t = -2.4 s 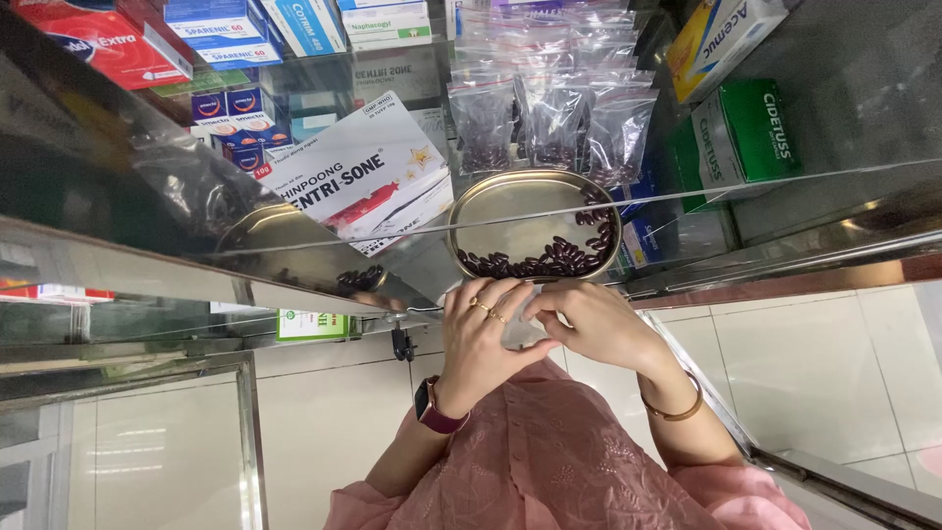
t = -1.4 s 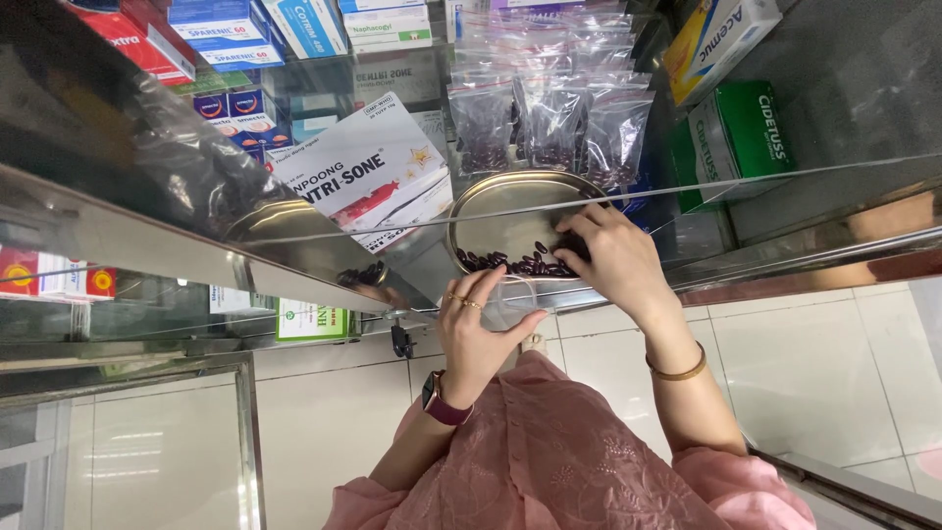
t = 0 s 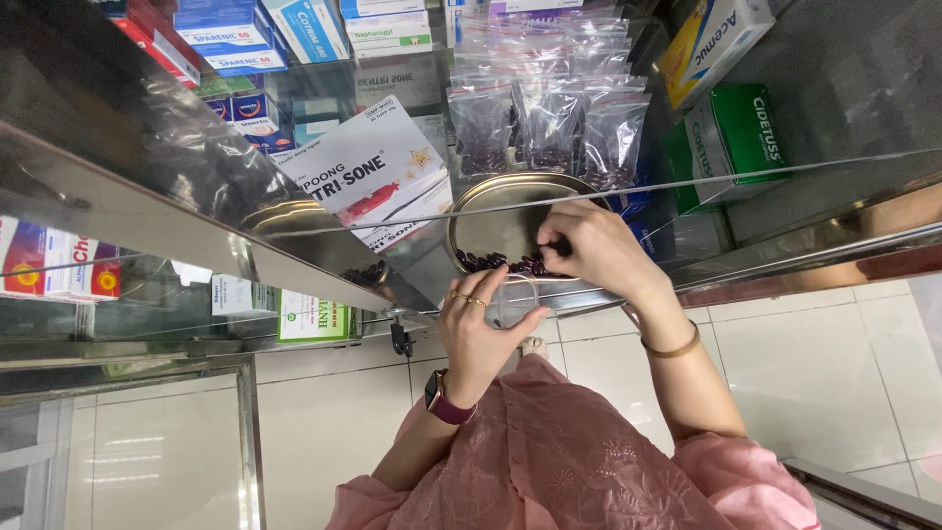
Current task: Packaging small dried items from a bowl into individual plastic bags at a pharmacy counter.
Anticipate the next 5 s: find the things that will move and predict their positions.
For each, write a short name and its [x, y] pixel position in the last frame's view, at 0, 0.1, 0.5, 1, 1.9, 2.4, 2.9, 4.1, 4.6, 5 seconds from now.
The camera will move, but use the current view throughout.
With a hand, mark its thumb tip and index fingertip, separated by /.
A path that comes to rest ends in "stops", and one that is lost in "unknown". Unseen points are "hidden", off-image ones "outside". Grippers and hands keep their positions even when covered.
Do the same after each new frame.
left hand: [544, 308]/[509, 267] [542, 306]/[507, 268] [541, 305]/[504, 267] [540, 306]/[505, 267] [537, 303]/[499, 265] [532, 305]/[495, 269] [538, 313]/[503, 273] [537, 318]/[503, 282] stops
right hand: [543, 253]/[552, 244] [540, 275]/[543, 270] [546, 262]/[548, 256] [533, 287]/[536, 276] [524, 270]/[521, 267] [526, 257]/[525, 250] [518, 262]/[519, 252] [504, 256]/[501, 253] [500, 262]/[498, 253] [477, 259]/[476, 251]

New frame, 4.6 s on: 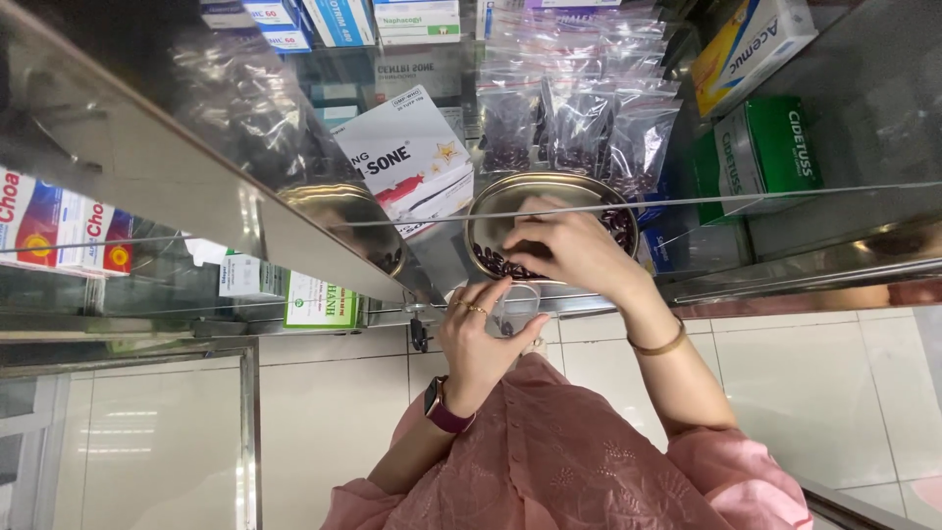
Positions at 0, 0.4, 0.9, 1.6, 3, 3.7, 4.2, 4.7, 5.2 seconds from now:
right hand: [514, 260]/[512, 251] [489, 256]/[490, 248] [493, 261]/[494, 247] [524, 280]/[516, 275] [517, 249]/[524, 255] [519, 256]/[519, 252] [521, 269]/[523, 265] [528, 255]/[533, 245] [520, 293]/[522, 283]

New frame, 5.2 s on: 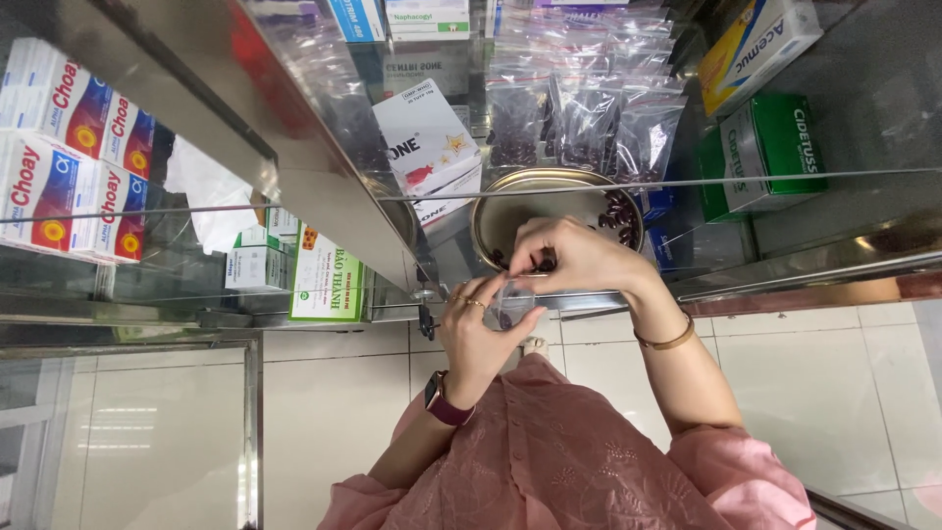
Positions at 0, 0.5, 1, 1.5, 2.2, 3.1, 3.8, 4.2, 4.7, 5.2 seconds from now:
right hand: [522, 289]/[524, 279] [506, 255]/[508, 248] [517, 263]/[518, 255] [505, 261]/[501, 250] [509, 269]/[511, 255] [536, 265]/[532, 252] [536, 294]/[536, 280] [523, 272]/[521, 260] [533, 293]/[530, 282] [540, 269]/[535, 261]

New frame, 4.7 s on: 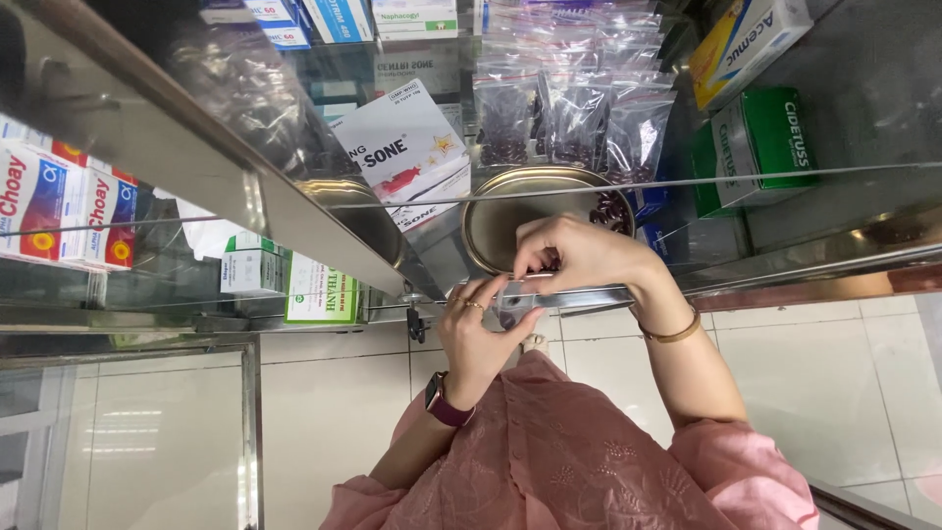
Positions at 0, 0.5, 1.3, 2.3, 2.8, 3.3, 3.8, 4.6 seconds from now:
right hand: [529, 294]/[526, 282] [536, 268]/[531, 261] [537, 276]/[526, 264] [546, 266]/[550, 257] [549, 263]/[548, 257] [554, 264]/[554, 257] [558, 265]/[558, 258] [545, 258]/[546, 248]

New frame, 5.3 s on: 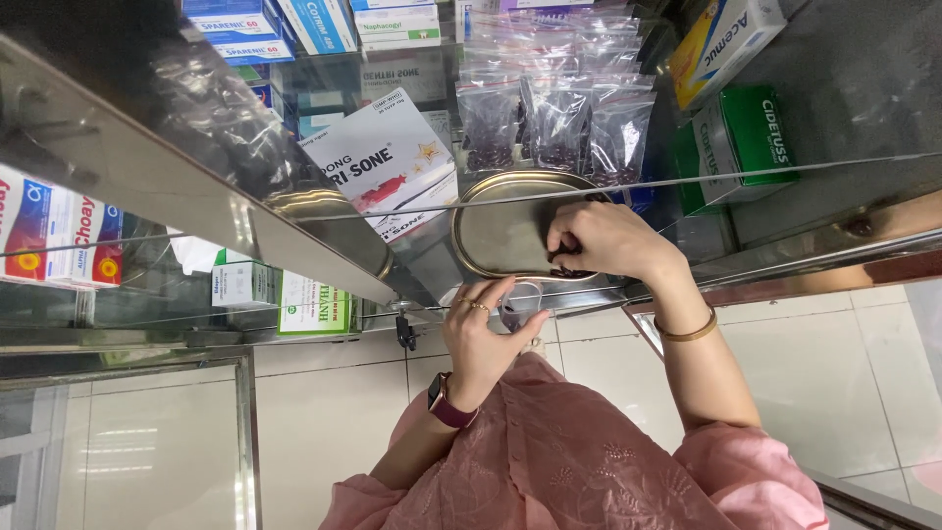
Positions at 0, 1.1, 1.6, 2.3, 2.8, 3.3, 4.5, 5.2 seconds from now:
right hand: [563, 263]/[566, 255] [566, 264]/[569, 254] [556, 276]/[562, 269] [566, 269]/[571, 258] [570, 244]/[570, 231] [561, 251]/[561, 243] [579, 267]/[584, 259] [555, 281]/[561, 271]

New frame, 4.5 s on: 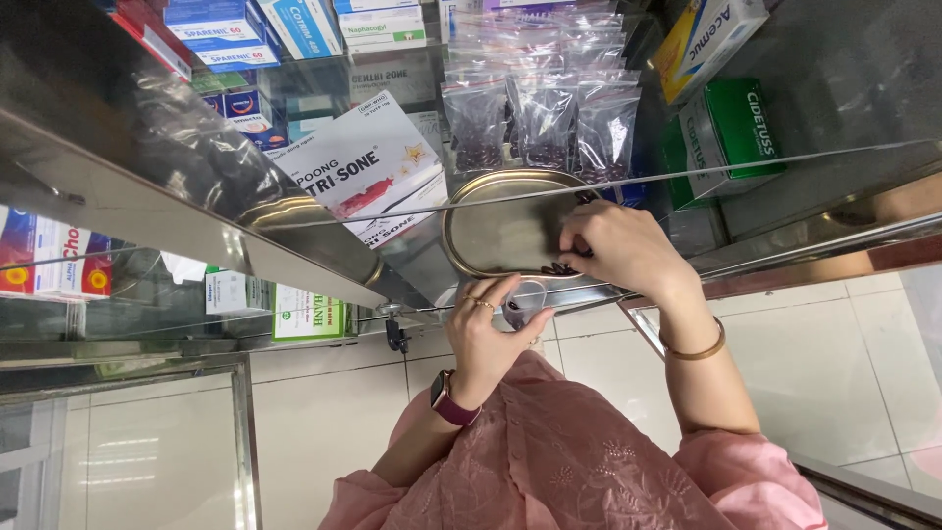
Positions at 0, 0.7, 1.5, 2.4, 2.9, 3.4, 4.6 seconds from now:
right hand: [574, 264]/[578, 256] [550, 278]/[556, 268] [555, 262]/[554, 254] [577, 261]/[577, 250] [551, 278]/[560, 270] [562, 262]/[563, 255] [554, 284]/[554, 272]

